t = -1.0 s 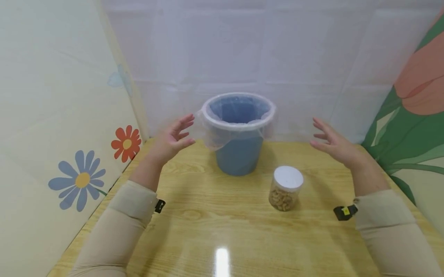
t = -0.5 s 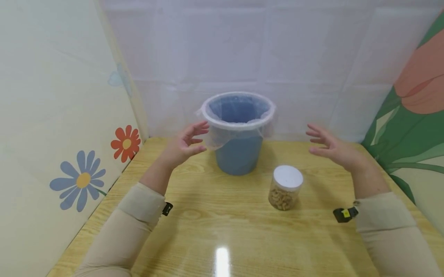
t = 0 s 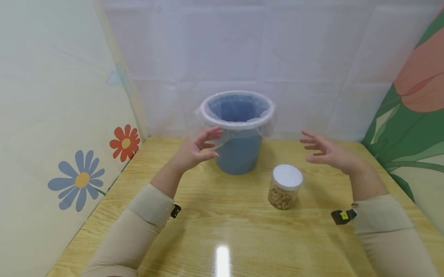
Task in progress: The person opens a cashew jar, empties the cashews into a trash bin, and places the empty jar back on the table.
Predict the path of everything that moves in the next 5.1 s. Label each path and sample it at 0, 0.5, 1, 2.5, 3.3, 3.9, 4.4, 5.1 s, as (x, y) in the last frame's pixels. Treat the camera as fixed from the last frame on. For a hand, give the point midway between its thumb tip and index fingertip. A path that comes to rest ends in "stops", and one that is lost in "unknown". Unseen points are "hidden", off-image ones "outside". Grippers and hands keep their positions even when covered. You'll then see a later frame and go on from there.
left hand: (213, 141) (222, 146) (230, 152) (258, 172) (268, 180) (270, 180) (271, 181) (268, 176)
right hand: (298, 145) (294, 155) (292, 168) (285, 182) (283, 185) (280, 186) (280, 186) (275, 182)

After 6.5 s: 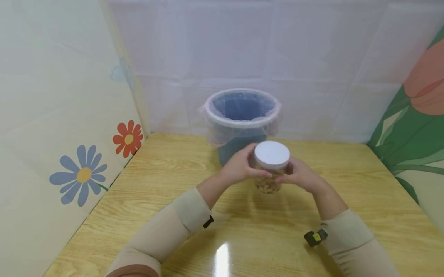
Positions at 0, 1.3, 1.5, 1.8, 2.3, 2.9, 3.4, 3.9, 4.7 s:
left hand: (260, 160) (260, 155) (258, 151) (257, 149) (259, 153) stops

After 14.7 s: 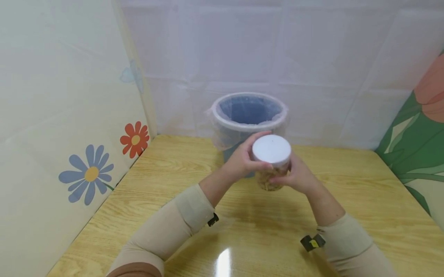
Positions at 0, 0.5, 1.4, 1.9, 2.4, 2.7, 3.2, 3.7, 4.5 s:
clear plastic jar of cashews: (271, 172) (271, 171) (271, 170) (273, 171) (272, 182) (272, 182) (271, 174) (271, 171) (279, 168)
round white jar lid: (271, 149) (271, 147) (271, 147) (275, 148) (272, 160) (272, 159) (272, 151) (271, 146) (265, 147)
left hand: (263, 149) (263, 146) (263, 145) (257, 144) (260, 153) (261, 154) (262, 147) (260, 144) (254, 144)
right hand: (264, 164) (264, 163) (264, 161) (266, 163) (265, 174) (264, 174) (264, 167) (264, 164) (269, 164)

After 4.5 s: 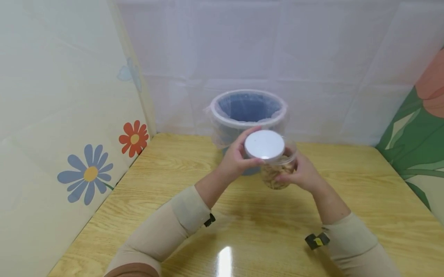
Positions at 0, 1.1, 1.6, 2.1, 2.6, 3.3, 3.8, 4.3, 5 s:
clear plastic jar of cashews: (279, 166) (293, 158) (297, 157) stops
round white jar lid: (264, 145) (258, 154) (259, 166) (263, 176) (263, 183) (261, 190) (260, 193) stops
left hand: (253, 142) (249, 154) (251, 166) (255, 176) (256, 183) (254, 188) (254, 192) (253, 194) (252, 197)
right hand: (268, 162) (284, 157) (288, 155) stops

